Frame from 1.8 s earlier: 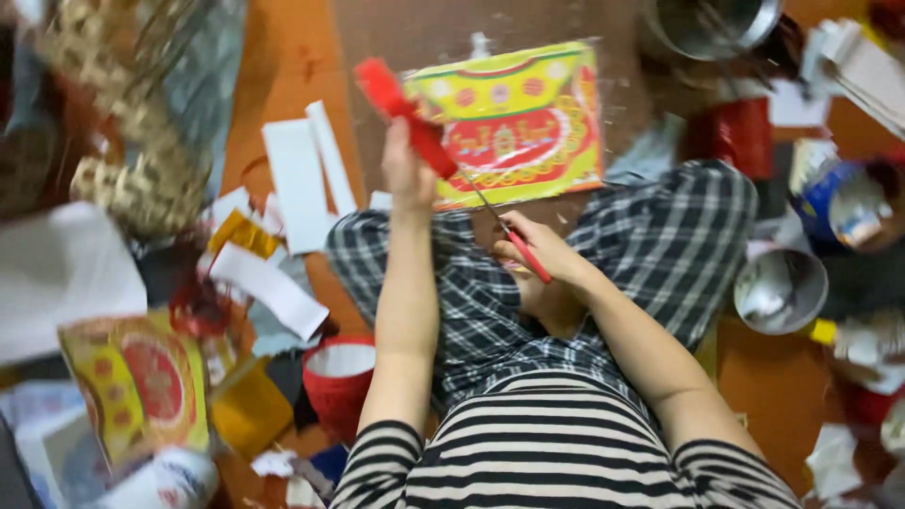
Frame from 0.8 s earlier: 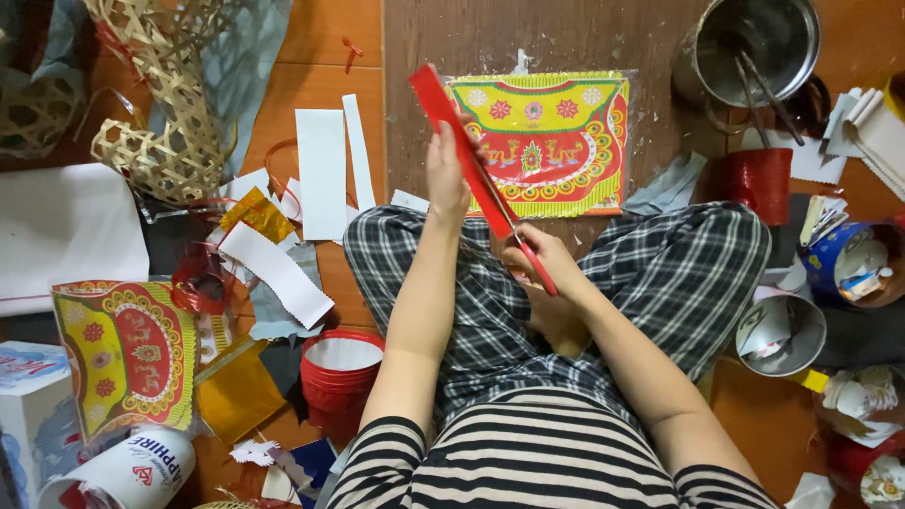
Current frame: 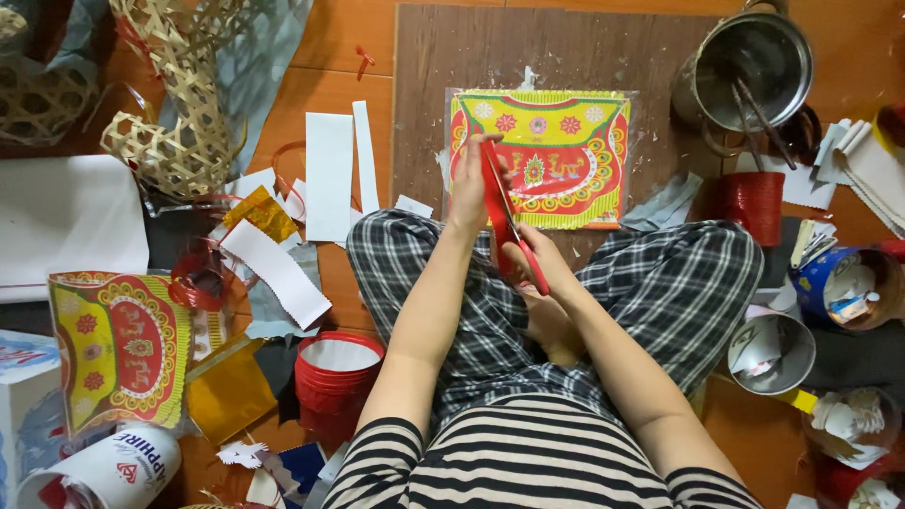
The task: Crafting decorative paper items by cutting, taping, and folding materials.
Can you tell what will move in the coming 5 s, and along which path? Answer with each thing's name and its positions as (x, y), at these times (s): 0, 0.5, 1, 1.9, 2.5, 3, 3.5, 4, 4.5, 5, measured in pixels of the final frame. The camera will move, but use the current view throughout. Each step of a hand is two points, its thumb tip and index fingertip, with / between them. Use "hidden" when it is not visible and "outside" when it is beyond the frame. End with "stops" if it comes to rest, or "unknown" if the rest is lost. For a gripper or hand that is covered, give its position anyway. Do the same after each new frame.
red-handled scissors: (520, 243) (517, 242) (550, 206) (508, 241) (506, 237) (509, 246) (508, 248) (521, 240) (523, 225) (520, 227)
red paper strip: (496, 198) (497, 191) (540, 160) (458, 142) (478, 144) (469, 162) (475, 163) (487, 157) (502, 154) (506, 171)
left hand: (467, 137)/(498, 136) (469, 139)/(498, 131) (520, 193)/(524, 182) (450, 139)/(468, 138) (448, 141)/(473, 143) (432, 150)/(449, 154) (440, 148)/(470, 153) (472, 146)/(463, 145) (490, 142)/(486, 143) (493, 148)/(487, 145)
right hand: (500, 247)/(504, 241) (497, 248)/(506, 244) (536, 205)/(536, 221) (490, 252)/(493, 237) (489, 245)/(498, 234) (491, 253)/(497, 240) (490, 250)/(494, 249) (507, 243)/(509, 243) (501, 226)/(505, 207) (499, 230)/(503, 218)

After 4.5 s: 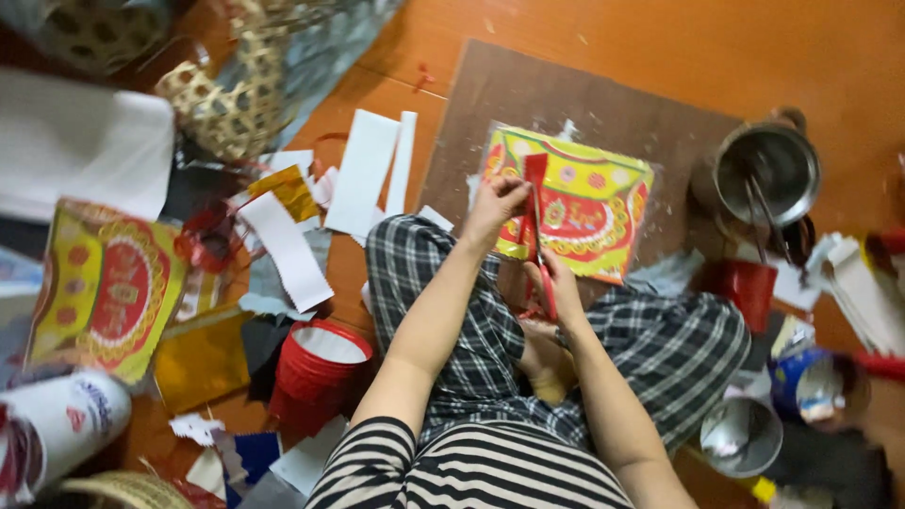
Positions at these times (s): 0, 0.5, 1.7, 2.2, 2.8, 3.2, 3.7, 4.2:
red-handled scissors: (542, 269) (538, 270) (525, 285) (609, 236) (603, 217) (642, 231) stops
red paper strip: (533, 198) (534, 215) (319, 217) (345, 136) stops
stack of white and yellow serrated strips: hidden hidden hidden hidden (852, 278) (852, 278) (852, 278) (873, 297)
left hand: (531, 184)/(526, 184) (532, 190)/(527, 186) (333, 183)/(335, 182) (485, 238)/(464, 228) (448, 198)/(441, 190) (540, 233)/(542, 219) (593, 220)/(585, 219) (586, 218)/(577, 219)
right hand: (521, 264)/(528, 248) (518, 267)/(524, 257) (513, 296)/(521, 285) (596, 238)/(612, 225) (609, 217)/(636, 212) (781, 258)/(776, 261) (853, 256)/(847, 259) (860, 276)/(863, 275)

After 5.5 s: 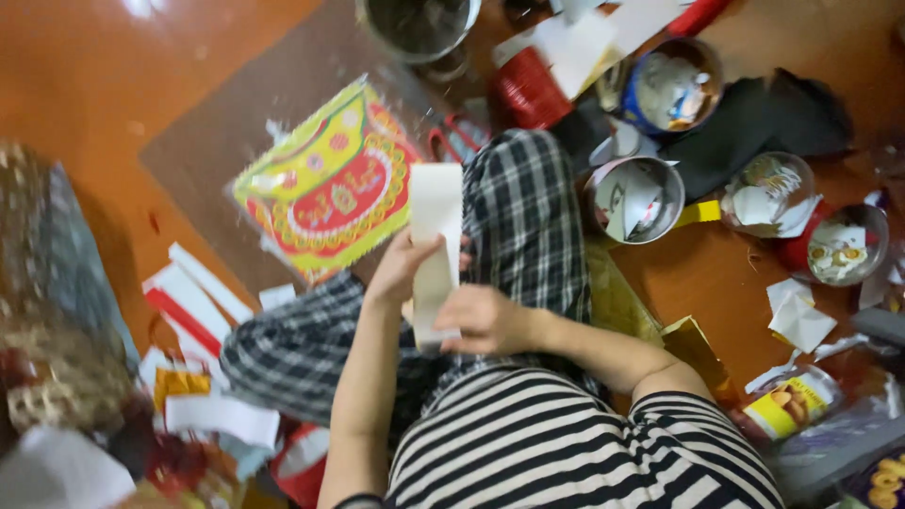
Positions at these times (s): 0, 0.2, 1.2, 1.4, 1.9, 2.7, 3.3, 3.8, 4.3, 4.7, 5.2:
stack of white and yellow serrated strips: (436, 252) (407, 265) (353, 265) (354, 259) (351, 268) (351, 231) (303, 253) (292, 247) (323, 226) (504, 139) outside
left hand: (448, 237)/(448, 224) (419, 252)/(410, 246) (343, 245)/(352, 234) (334, 241)/(345, 231) (311, 244)/(347, 227) (335, 237)/(324, 223) (287, 244)/(312, 232) (274, 244)/(305, 223) (305, 227)/(322, 216) (387, 249)/(365, 222) (397, 260)/(360, 222)
right hand: (443, 335)/(434, 325) (431, 283)/(435, 289) (345, 231)/(353, 222) (353, 218)/(365, 220) (367, 207)/(360, 208) (344, 207)/(350, 195) (368, 259)/(356, 270) (369, 272)/(370, 268) (345, 252)/(358, 243) (491, 149)/(504, 110) outside

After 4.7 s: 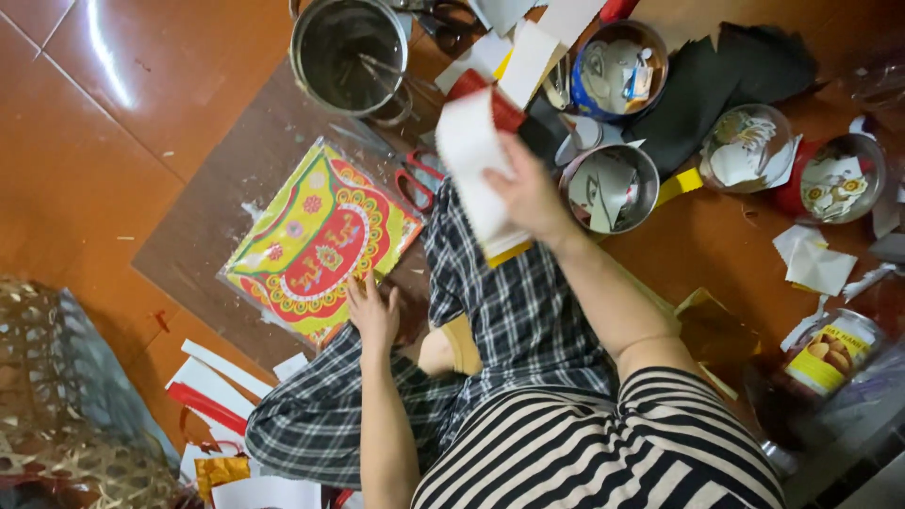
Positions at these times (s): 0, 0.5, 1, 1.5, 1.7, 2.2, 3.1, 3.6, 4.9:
stack of white and yellow serrated strips: (481, 177) (538, 9) outside stops
bundle of white and gold paper strips: (544, 49) (544, 49) (536, 50) (530, 36) (531, 44) (529, 39) (352, 202) (344, 326) (254, 368)
left hand: (399, 289)/(372, 269) (411, 296)/(367, 269) (413, 300)/(372, 272) (412, 300)/(369, 273) (413, 299)/(371, 271) (411, 299)/(368, 269) (336, 290)/(368, 263) (338, 292)/(335, 287) (192, 366)/(194, 332)
right hand: (472, 180)/(475, 140) outside (541, 44)/(553, 46) (558, 23)/(548, 1) (559, 30)/outside (517, 91)/(508, 78) (391, 290)/(374, 271) (388, 327)/(379, 323) (419, 199)/(421, 195)

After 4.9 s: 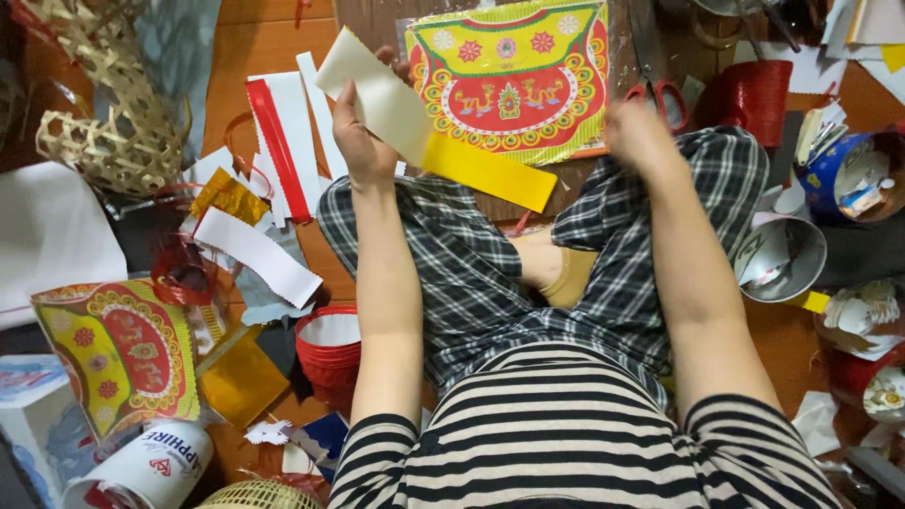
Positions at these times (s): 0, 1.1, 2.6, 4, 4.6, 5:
red-handled scissors: (651, 88) (585, 141) (602, 84) (618, 105) stops
bundle of white and gold paper strips: (417, 134) (467, 131) (479, 149) (497, 113) (491, 120) (482, 119)
white serrated paper strip: hidden hidden hidden hidden (511, 114) (559, 98)
left hand: (350, 80)/(383, 50) (450, 100)/(431, 42) (471, 122)/(461, 101) (476, 124)/(471, 97) (489, 135)/(488, 114) (479, 128)/(481, 116)
right hand: (609, 130)/(610, 128) (587, 115)/(570, 119) (594, 112)/(609, 86) (575, 215)/(565, 235) (515, 129)/(524, 131) (581, 92)/(606, 53)

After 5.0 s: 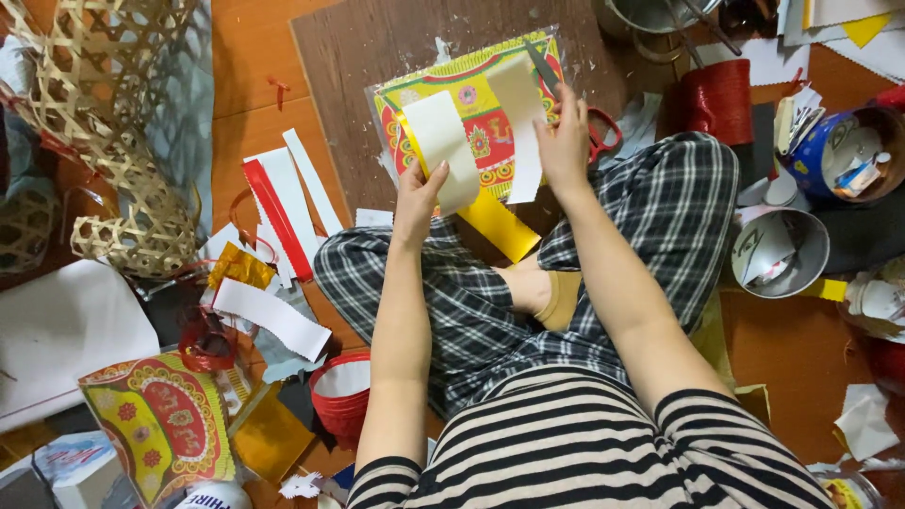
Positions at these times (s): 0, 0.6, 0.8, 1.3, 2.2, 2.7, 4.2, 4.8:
bundle of white and gold paper strips: (447, 158) (446, 157) (448, 161) (476, 196) (447, 170) outside (796, 46) (796, 46)
white serrated paper strip: (520, 127) (535, 108) (535, 108) (535, 108) (535, 108) (535, 108) (466, 172) (467, 132)
white serrated paper strip: hidden (466, 145) (516, 126) (552, 99) (552, 99) (552, 99) (471, 168) (468, 130)
left hand: (444, 167)/(446, 156) (445, 165)/(445, 151) (443, 164)/(443, 151) (462, 212)/(491, 202) (429, 135)/(415, 122) (463, 150)/(466, 139) (458, 187)/(462, 150) (411, 154)/(411, 151)
right hand: (538, 120)/(554, 81) (480, 159)/(482, 167) (523, 131)/(523, 134) (477, 145)/(474, 167) (485, 180)/(481, 171) outside (497, 126)/(500, 122) (525, 102)/(518, 103)

